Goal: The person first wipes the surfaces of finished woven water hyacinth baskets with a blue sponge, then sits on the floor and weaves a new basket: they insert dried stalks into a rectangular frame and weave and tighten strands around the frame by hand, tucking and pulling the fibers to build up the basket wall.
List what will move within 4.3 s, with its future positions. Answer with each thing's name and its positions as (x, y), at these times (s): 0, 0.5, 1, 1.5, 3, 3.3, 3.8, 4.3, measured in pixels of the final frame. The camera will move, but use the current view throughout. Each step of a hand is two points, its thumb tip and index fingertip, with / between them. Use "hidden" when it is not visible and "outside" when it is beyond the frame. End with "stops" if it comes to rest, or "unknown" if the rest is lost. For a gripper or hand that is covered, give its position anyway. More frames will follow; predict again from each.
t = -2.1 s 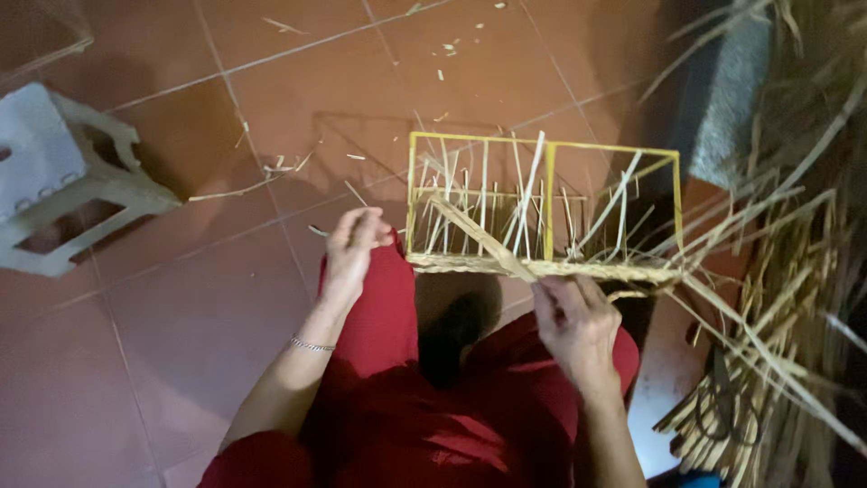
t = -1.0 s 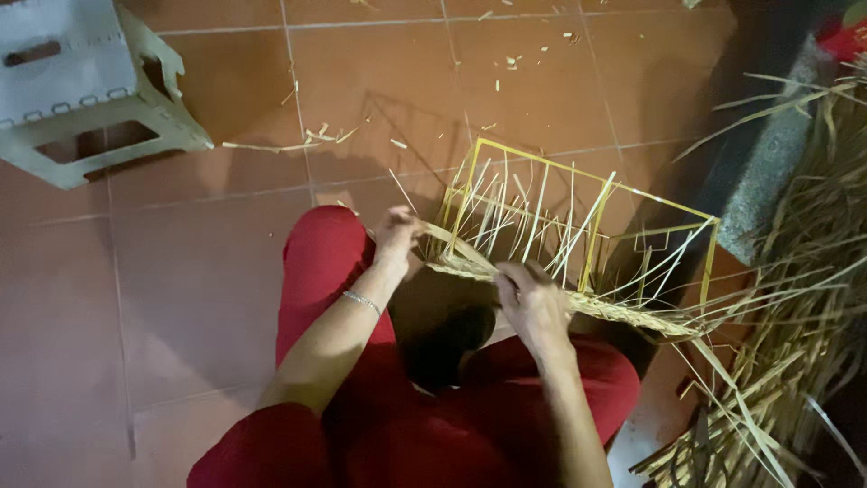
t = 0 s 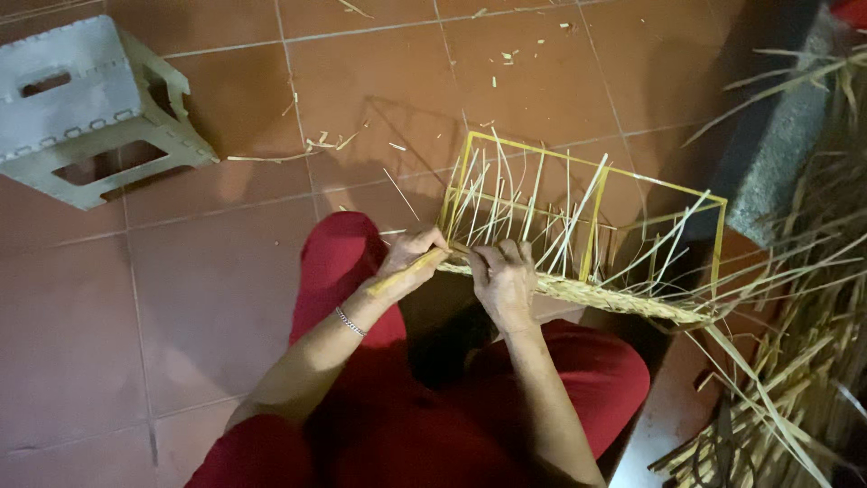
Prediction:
dried water hyacinth strand: (423, 263) (438, 254) (504, 241) (486, 258) (507, 289) (538, 281) (587, 310) (527, 310)
left hand: (445, 250)/(442, 245) (448, 257)/(454, 241) (463, 245)/(463, 232) (467, 245)/(462, 242) (476, 282)/(488, 259) (487, 277)/(485, 260) (474, 264)/(477, 258) (482, 244)/(480, 216)
right hand: (471, 254)/(477, 250) (465, 243)/(470, 236) (468, 267)/(467, 255) (503, 259)/(513, 256) (523, 316)/(530, 295) (569, 295)/(576, 290) (501, 264)/(522, 264) (514, 288)/(522, 277)

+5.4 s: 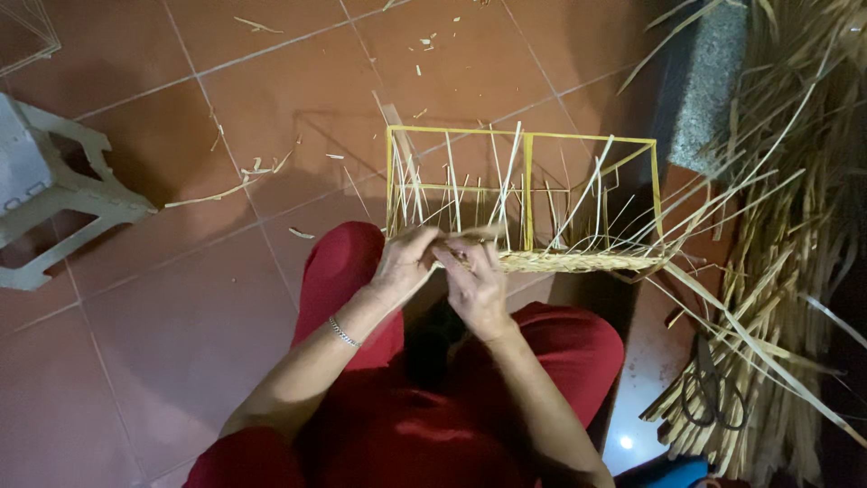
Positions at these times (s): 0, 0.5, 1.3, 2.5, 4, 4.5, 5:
partly woven basket on yellow rectangular frame: (524, 207) (524, 208) (521, 211) (521, 215) (462, 220) stops
black scissors: (710, 385) (710, 385) (710, 385) (710, 385) (714, 423) (688, 462) outside
blue sponge: (671, 474) (671, 474) (671, 474) (671, 474) (671, 474) (671, 474) outside
dried water hyacinth strand: (463, 239) (452, 252) (465, 271) (464, 264) (426, 267) (418, 269) (414, 268)
left hand: (436, 247)/(437, 235) (434, 248)/(431, 246) (447, 236)/(454, 226) (449, 249)/(449, 240) (399, 250)/(391, 244) (389, 250)/(384, 245) (377, 249)/(374, 244)
right hand: (455, 259)/(443, 246) (460, 242)/(484, 244) (468, 292)/(471, 286) (475, 257)/(494, 265) (685, 434)/(708, 425) (654, 461)/(676, 475) outside

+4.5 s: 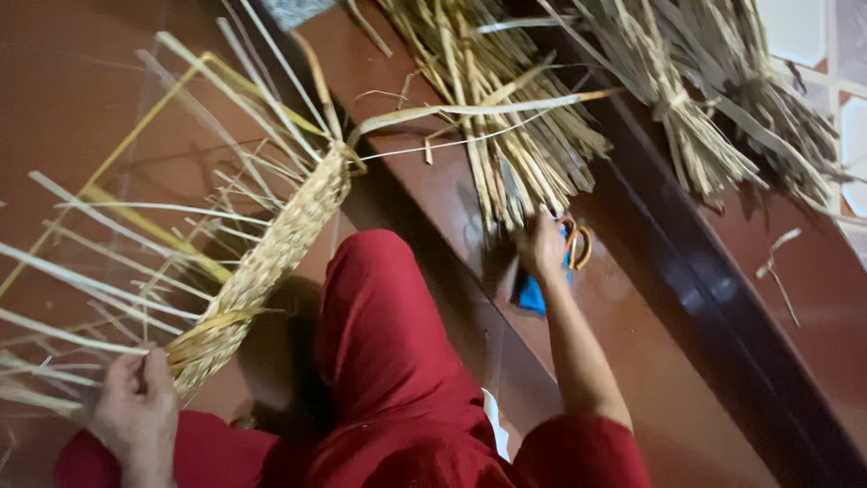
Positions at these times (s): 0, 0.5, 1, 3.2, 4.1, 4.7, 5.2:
partly woven basket on yellow rectangular frame: (176, 251) (180, 254) (180, 251) (188, 215) (176, 209) stops
black scissors: (518, 203) (564, 261) (610, 288) hidden hidden hidden hidden
blue sponge: (542, 278) (577, 267) (618, 296) hidden hidden hidden hidden
orange-handled scissors: (570, 249) (605, 259) (658, 295) hidden hidden hidden hidden
dried water hyacinth strand: (210, 329) (212, 331) (208, 333) (219, 299) hidden hidden hidden
dried water hyacinth strand: hidden hidden hidden hidden (288, 206) (308, 224) (312, 228)
left hand: (157, 356)/(151, 356) (153, 365)/(146, 364) (153, 362)/(139, 360) (197, 324)/(188, 322) (198, 314)/(192, 312) (202, 304)/(200, 281) (181, 289)/(172, 290)
right hand: (510, 224)/(527, 216) (567, 286)/(577, 280) (529, 238)/(540, 235) (438, 195)/(458, 172) (205, 296)/(190, 295) (217, 286)/(190, 285) (205, 284)/(180, 268)

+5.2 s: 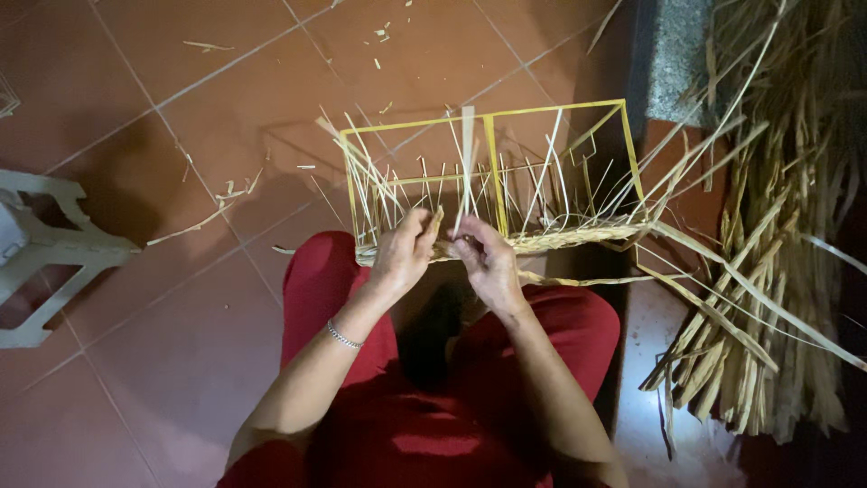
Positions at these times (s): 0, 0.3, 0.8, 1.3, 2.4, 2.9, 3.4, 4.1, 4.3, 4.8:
dried water hyacinth strand: (555, 281) (557, 273) (563, 280) (562, 284) (560, 296) (512, 261) (487, 245) (501, 250) stops
left hand: (435, 231)/(430, 226) (442, 247)/(446, 236) (445, 253)/(440, 249) (449, 227)/(439, 211) (444, 261)/(465, 226) (467, 269)/(462, 248) (461, 257)/(457, 251) (464, 228)/(447, 197) (463, 232)/(460, 222) (457, 255)/(469, 237)
right hand: (455, 245)/(458, 223) (456, 261)/(449, 253) (465, 235)/(476, 232) (472, 255)/(478, 252) (490, 291)/(497, 276) (500, 260)/(511, 250) (476, 237)/(492, 234) (468, 277)/(487, 265) (477, 277)/(481, 270) (517, 252)/(523, 239)

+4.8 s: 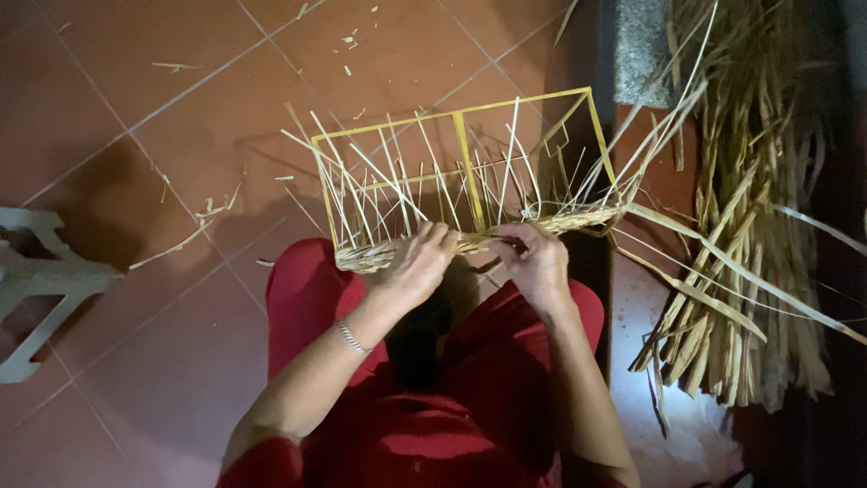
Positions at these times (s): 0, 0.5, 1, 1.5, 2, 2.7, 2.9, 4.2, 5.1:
partly woven basket on yellow rectangular frame: (465, 187) (468, 189) (465, 188) (466, 190) (465, 189) (464, 189) (463, 189) (468, 185) (434, 185)
dried water hyacinth strand: (481, 243) (505, 217) (494, 202) (505, 217) (442, 269) (492, 201) (466, 180) (471, 239) (422, 243)
left hand: (439, 252)/(450, 233) (448, 234)/(444, 230) (443, 223)/(437, 208) (460, 238)/(454, 221) (463, 223)/(450, 237) (463, 235)/(461, 230) (453, 242)/(450, 240) (380, 223)/(376, 211) (331, 232)/(332, 221)
right hand: (497, 244)/(501, 231) (484, 245)/(481, 237) (457, 206)/(455, 202) (462, 215)/(481, 192) (481, 208)/(480, 190) (480, 226)/(485, 212) (477, 228)/(487, 221) (581, 224)/(610, 223) (540, 238)/(563, 252)

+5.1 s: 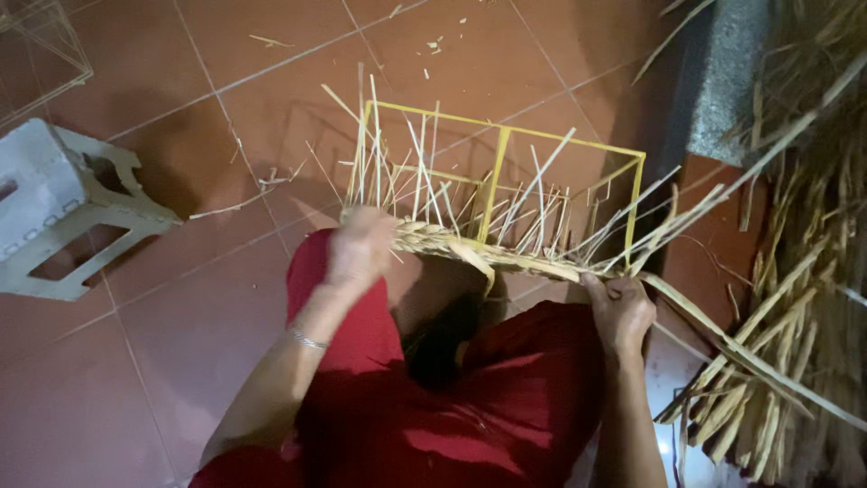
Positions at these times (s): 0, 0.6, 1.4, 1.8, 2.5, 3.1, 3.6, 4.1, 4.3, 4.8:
partly woven basket on yellow rectangular frame: (494, 203) (493, 203) (483, 207) (459, 216) (449, 211) (448, 208) (445, 205) (445, 208) (448, 203) (450, 202)
dried water hyacinth strand: (471, 258) (474, 263) (472, 273) (439, 278) (422, 275) stops
dried water hyacinth stalk: hidden hidden hidden hidden hidden outside (743, 464) outside outside outside
left hand: (389, 229)/(392, 219) (444, 228)/(444, 233) (456, 236)/(437, 195) (418, 244)/(420, 231) (398, 238)/(399, 235) (397, 237)/(398, 233) (392, 235)/(393, 230) (394, 238)/(397, 230) (390, 233)/(392, 226) (385, 242)/(389, 235)
right hand: (588, 276)/(608, 295) (589, 278)/(610, 294) (579, 281)/(597, 291) (569, 301)/(594, 306) (662, 487)/outside outside (737, 447)/(740, 446) outside outside outside

